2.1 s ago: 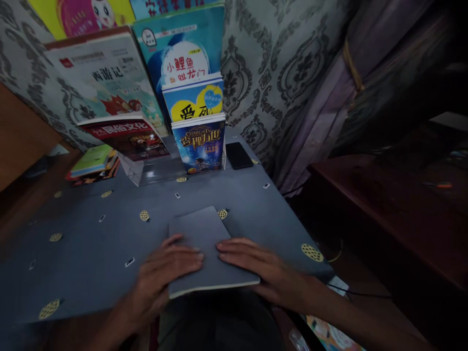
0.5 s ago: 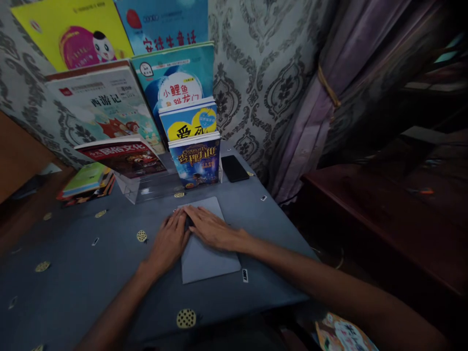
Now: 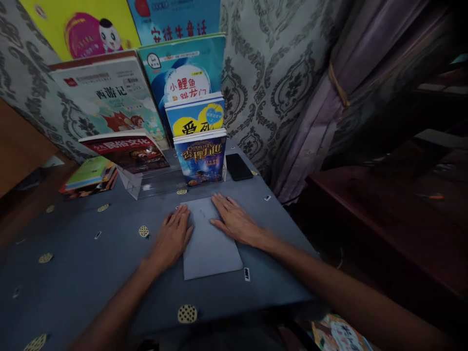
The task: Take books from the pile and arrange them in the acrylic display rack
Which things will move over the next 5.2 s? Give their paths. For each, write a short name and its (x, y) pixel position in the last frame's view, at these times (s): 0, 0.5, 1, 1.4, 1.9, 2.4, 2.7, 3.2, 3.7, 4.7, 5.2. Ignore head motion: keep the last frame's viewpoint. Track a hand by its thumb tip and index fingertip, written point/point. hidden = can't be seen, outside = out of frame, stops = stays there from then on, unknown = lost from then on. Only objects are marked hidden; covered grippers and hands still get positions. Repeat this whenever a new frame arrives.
gray-blue notebook: (210, 238) (206, 238) (206, 238) (205, 235) (199, 228) (188, 209) (189, 210) (165, 206) (138, 182) (124, 141) (121, 133)
left hand: (191, 226)/(191, 213) (189, 225)/(188, 214) (184, 220)/(181, 208) (188, 221)/(186, 217) (178, 215)/(179, 206) (163, 209)/(168, 196) (164, 209)/(172, 195) (146, 198)/(149, 192) (119, 179)/(119, 171) (102, 140)/(95, 138) (98, 136)/(91, 130)
right hand: (209, 220)/(208, 199) (216, 266)/(214, 226) (216, 270)/(214, 228) (220, 259)/(217, 221) (220, 223)/(214, 209) (217, 210)/(214, 198) (217, 210)/(211, 205) (184, 196)/(180, 196) (155, 172)/(156, 172) (147, 146)/(141, 129) (148, 144)/(142, 124)

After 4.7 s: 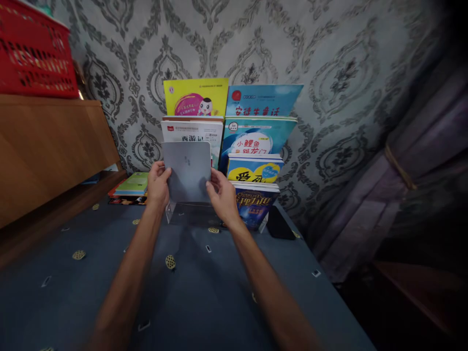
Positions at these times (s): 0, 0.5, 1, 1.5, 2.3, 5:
left hand: (172, 168)/(167, 164) (172, 165)/(167, 159) (175, 173)/(175, 169) (177, 176)/(176, 175) (177, 176)/(176, 175) (174, 179)/(173, 174)

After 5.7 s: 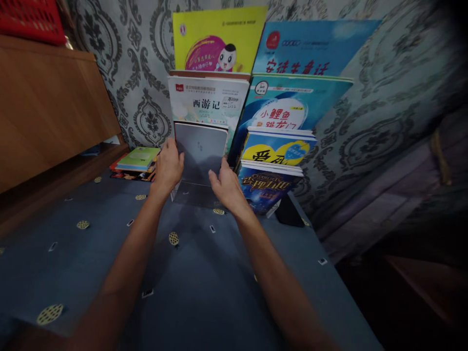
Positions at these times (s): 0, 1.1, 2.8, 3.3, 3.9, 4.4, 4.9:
green book with a boy on the cover: (139, 158) (139, 158) (144, 154) (137, 165) (137, 189) (145, 222) (218, 258)
left hand: (180, 154)/(179, 148) (178, 153)/(171, 144) (155, 164)/(153, 160) (149, 179)/(146, 179) (142, 172)/(138, 168) (137, 203)/(129, 203) (181, 256)/(176, 254)
right hand: (209, 170)/(215, 154) (211, 176)/(219, 157) (184, 248)/(175, 233) (185, 246)/(176, 234) (183, 248)/(175, 235) (185, 239)/(182, 222) (211, 245)/(201, 233)

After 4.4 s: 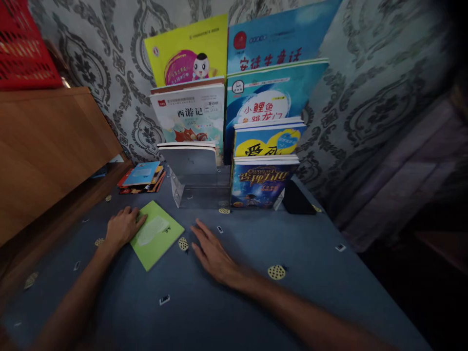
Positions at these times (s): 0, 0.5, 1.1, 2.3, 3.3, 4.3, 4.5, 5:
green book with a boy on the cover: (154, 233) (228, 260) (247, 268) (249, 269) (253, 255) (243, 271) stops
left hand: (144, 216)/(137, 217) (190, 262)/(186, 261) (218, 252)/(224, 240) (216, 260)/(216, 242) (220, 262)/(218, 262) (219, 252)/(218, 247) (221, 239)/(224, 231) (221, 235)/(225, 228)
right hand: (192, 245)/(187, 228) (217, 247)/(206, 237) (230, 253)/(228, 233) (259, 249)/(253, 233) (295, 227)/(267, 239) (256, 251)/(250, 241) (263, 245)/(256, 232) (238, 259)/(232, 239)

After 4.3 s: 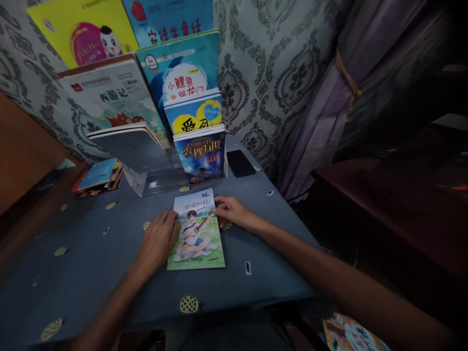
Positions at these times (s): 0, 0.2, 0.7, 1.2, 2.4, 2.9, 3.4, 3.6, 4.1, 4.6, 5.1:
green book with a boy on the cover: (196, 229) (196, 231) (197, 232) (197, 234) (197, 227) (183, 221) (180, 223) (180, 222) (181, 220) (182, 221) (182, 225)
left hand: (178, 221)/(179, 219) (181, 211)/(185, 205) (181, 208)/(184, 202) (183, 208)/(187, 202) (214, 265)/(223, 251) (194, 258)/(194, 258) (211, 222)/(206, 217) (212, 217)/(206, 215) (210, 214)/(206, 216) (210, 217)/(206, 215) (169, 217)/(168, 210)
right hand: (206, 212)/(205, 206) (215, 206)/(210, 198) (195, 222)/(189, 208) (216, 198)/(206, 194) (216, 199)/(206, 194) (218, 191)/(209, 188) (217, 192)/(208, 191) (217, 192)/(208, 191) (219, 188)/(211, 188) (212, 200)/(207, 206) (206, 200)/(203, 205)

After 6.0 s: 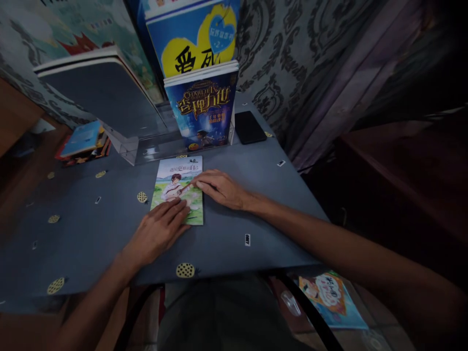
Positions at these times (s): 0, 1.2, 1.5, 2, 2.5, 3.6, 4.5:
green book with a boy on the cover: (178, 190) (183, 196) (179, 196) (151, 167) (161, 172) (144, 160) (129, 130)
left hand: (188, 224)/(191, 210) (157, 174)/(160, 174) (151, 176)/(162, 176) (106, 164)/(126, 154) (137, 179)/(144, 170) (130, 173)/(131, 159) (116, 143)/(113, 125)
right hand: (196, 183)/(190, 189) (192, 189)/(188, 176) (191, 181)/(197, 159) (177, 171)/(175, 170) (186, 182)/(181, 183) (168, 164)/(161, 160) (142, 124)/(141, 123)

